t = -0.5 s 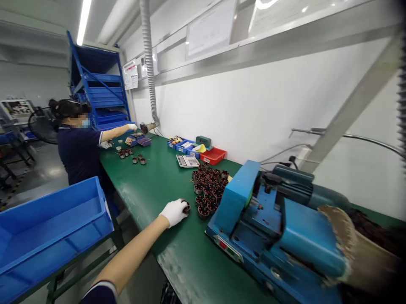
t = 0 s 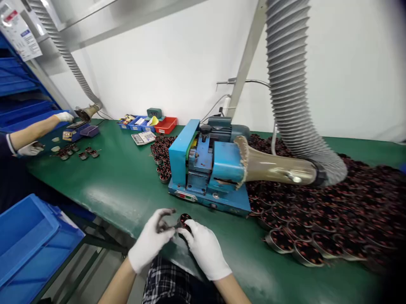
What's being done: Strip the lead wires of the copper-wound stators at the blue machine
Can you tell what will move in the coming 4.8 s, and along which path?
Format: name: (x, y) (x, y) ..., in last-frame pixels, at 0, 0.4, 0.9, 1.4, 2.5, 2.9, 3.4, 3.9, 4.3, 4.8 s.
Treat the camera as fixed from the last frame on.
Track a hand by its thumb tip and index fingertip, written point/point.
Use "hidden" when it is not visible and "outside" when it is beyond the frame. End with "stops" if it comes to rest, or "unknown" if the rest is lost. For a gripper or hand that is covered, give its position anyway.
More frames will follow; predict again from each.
copper-wound stator: (185, 223) (213, 240) (240, 257) (221, 197) (226, 232) (232, 250) (220, 203) (223, 197) (224, 239) (226, 249)
left hand: (170, 228)/(171, 212) (227, 262)/(216, 221) (241, 261)/(245, 239) (230, 202)/(222, 190) unknown
right hand: (184, 229)/(184, 228) (238, 238)/(227, 222) (299, 217)/(286, 209) (229, 192)/(223, 187) (242, 241)/(237, 229) (319, 235)/(305, 230) (226, 196)/(219, 191) (229, 194)/(221, 191) (249, 217)/(251, 236) (267, 209)/(258, 204)

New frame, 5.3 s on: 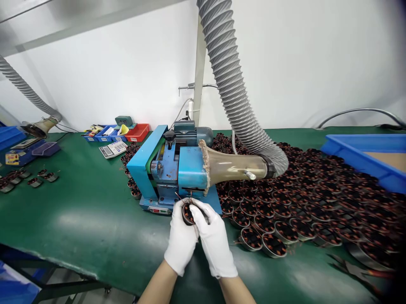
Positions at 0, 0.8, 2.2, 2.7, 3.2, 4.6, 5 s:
copper-wound stator: (189, 213) (181, 241) hidden hidden hidden hidden hidden
copper-wound stator: hidden hidden (124, 211) (166, 253) (198, 276) (195, 230) (186, 246)
left hand: (197, 215)/(190, 201) (184, 240)/(188, 230) (131, 216)/(127, 215) (157, 289)/(152, 235) (201, 289)/(197, 252) unknown
right hand: (192, 207)/(188, 201) (204, 239)/(197, 228) (174, 251)/(172, 250) (164, 269)/(163, 267) (195, 245)/(193, 248) (193, 226)/(193, 214) (214, 247)/(207, 230)

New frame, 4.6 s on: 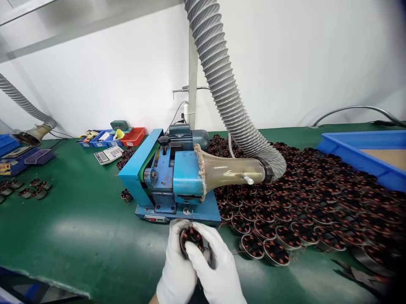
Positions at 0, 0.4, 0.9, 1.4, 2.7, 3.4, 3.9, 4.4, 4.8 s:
copper-wound stator: (192, 241) (174, 272) outside (182, 226) (182, 276) (183, 272) (183, 214) (156, 258) (51, 298)
right hand: (190, 237)/(189, 223) (211, 262)/(204, 243) (244, 246)/(237, 251) (190, 210)/(185, 207) (205, 239)/(204, 256) (212, 222)/(207, 216) (192, 206)/(187, 203) (195, 252)/(190, 233) (180, 253)/(175, 248)

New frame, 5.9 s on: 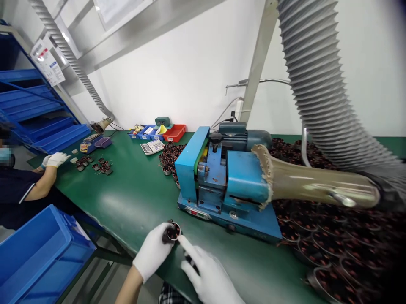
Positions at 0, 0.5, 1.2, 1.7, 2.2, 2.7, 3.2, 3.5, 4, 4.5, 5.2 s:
copper-wound stator: (172, 232) (207, 263) (265, 291) (244, 220) (250, 250) (256, 279) (267, 298) (272, 296) (247, 229) (249, 221) (258, 284)
left hand: (168, 241)/(174, 227) (211, 289)/(205, 241) (270, 302)/(262, 268) (251, 226)/(241, 209) (261, 262)/(246, 228) outside/(245, 244) outside/(262, 265) outside/(263, 267) (250, 232)/(243, 214) (255, 232)/(243, 212) (265, 295)/(250, 252)
right hand: (191, 261)/(182, 240) (215, 278)/(207, 268) (310, 246)/(301, 241) (248, 214)/(240, 208) (254, 240)/(244, 230) (290, 291)/(272, 265) (335, 269)/(302, 249) (306, 251)/(295, 238) (245, 217)/(239, 212) (248, 215)/(241, 213) (299, 245)/(288, 234)

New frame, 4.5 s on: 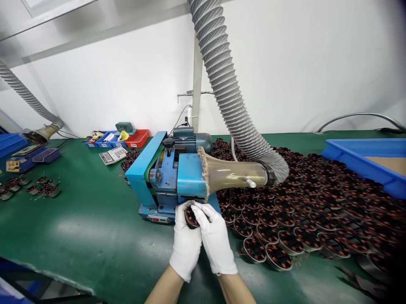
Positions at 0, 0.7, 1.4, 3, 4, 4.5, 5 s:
copper-wound stator: (192, 216) (190, 286) (186, 226) (186, 219) (107, 253) (15, 207) (15, 207)
left hand: (201, 223)/(192, 208) (205, 280)/(194, 245) (200, 232)/(190, 213) (200, 225)/(193, 210) (132, 251)/(128, 244) (78, 216)/(70, 213) (133, 252)/(127, 233)
right hand: (193, 210)/(189, 209) (219, 228)/(215, 220) (191, 221)/(188, 215) (195, 216)/(190, 212) unknown

